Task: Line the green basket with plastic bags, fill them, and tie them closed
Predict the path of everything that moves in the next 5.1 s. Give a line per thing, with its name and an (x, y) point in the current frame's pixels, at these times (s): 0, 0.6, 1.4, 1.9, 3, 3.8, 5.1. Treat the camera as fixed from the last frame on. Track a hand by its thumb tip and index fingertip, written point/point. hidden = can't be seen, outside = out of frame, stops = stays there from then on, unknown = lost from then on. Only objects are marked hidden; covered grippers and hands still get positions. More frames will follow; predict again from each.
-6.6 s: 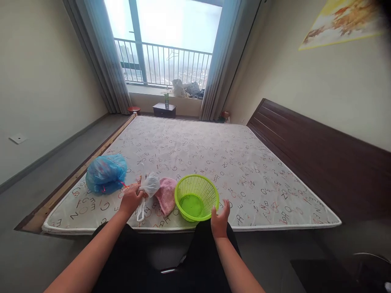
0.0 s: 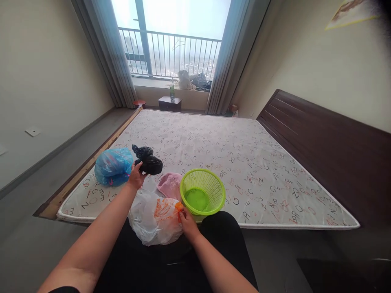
white plastic bag with orange print: (156, 217) (162, 239) (147, 189) (157, 185) stops
black plastic bag: (148, 162) (163, 160) stops
blue drawstring plastic bag: (114, 167) (114, 167) (114, 167) (114, 167) (115, 166) (149, 229) (171, 242)
left hand: (142, 164)/(137, 160) (170, 239)/(172, 202) (148, 187)/(137, 176) (163, 194)/(161, 186) (130, 166)/(134, 166) (144, 172)/(147, 165) (170, 216)/(165, 220)
right hand: (178, 210)/(176, 211) (175, 208)/(170, 209) (219, 236)/(213, 228) (225, 230)/(220, 224) (223, 228)/(220, 223) (151, 227)/(158, 202) (191, 210)/(186, 207)

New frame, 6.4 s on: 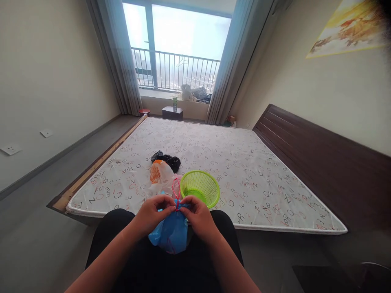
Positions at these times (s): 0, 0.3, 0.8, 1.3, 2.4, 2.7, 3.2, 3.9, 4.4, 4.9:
left hand: (175, 207)/(175, 207) (172, 205)/(175, 203) (174, 204)/(174, 207) (172, 200)/(171, 200) (171, 203)/(172, 206) (171, 203)/(171, 206) (173, 207)/(172, 209) (173, 206)/(172, 206) (174, 207)/(175, 207) (171, 202)/(173, 203)
right hand: (180, 208)/(180, 203) (189, 206)/(182, 204) (188, 202)/(186, 197) (178, 207)/(175, 206) (181, 212)/(182, 212) (179, 209)/(178, 208) (182, 208)/(179, 208) (185, 210)/(185, 207) (195, 195)/(195, 200) (186, 202)/(189, 201)

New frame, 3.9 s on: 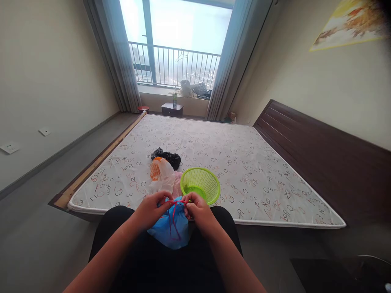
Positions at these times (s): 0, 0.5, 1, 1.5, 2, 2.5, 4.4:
blue drawstring plastic bag: (172, 225) (174, 224) (176, 222) (172, 222) (177, 226) (175, 218) (169, 224)
left hand: (173, 202)/(172, 203) (175, 203)/(175, 203) (172, 199)/(174, 199) (176, 205)/(182, 205) (182, 216)/(187, 210) (168, 189)/(171, 193) (139, 227)/(140, 239)
right hand: (186, 206)/(185, 204) (196, 191)/(196, 197) (187, 199)/(190, 198) (188, 197)/(185, 200) (197, 193)/(196, 196) (201, 193)/(201, 186) (182, 203)/(180, 203)

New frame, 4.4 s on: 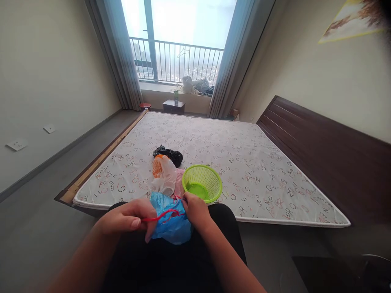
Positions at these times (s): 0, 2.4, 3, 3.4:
blue drawstring plastic bag: (171, 220) hidden (164, 210) (167, 215)
small translucent bag with red-orange contents: hidden hidden (134, 164) (140, 152)

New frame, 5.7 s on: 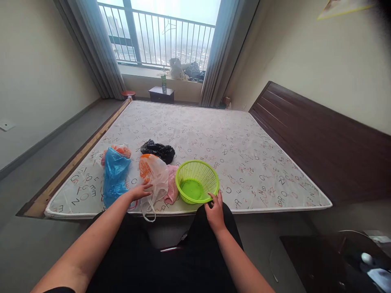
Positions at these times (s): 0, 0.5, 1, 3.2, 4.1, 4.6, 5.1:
white plastic bag with orange print: (154, 179) (149, 182) (146, 188) (195, 186) (194, 184) (194, 192) (191, 188)
left hand: (151, 194)/(152, 185) (142, 187)/(144, 185) (135, 175)/(137, 173) (170, 191)/(177, 184) (197, 199)/(200, 198) (196, 214)/(198, 212) (180, 190)/(176, 179)
right hand: (206, 202)/(207, 194) (206, 202)/(207, 193) (195, 206)/(192, 194) (218, 178)/(216, 176) (219, 199)/(217, 195) (210, 201)/(213, 189) (211, 193)/(216, 181)

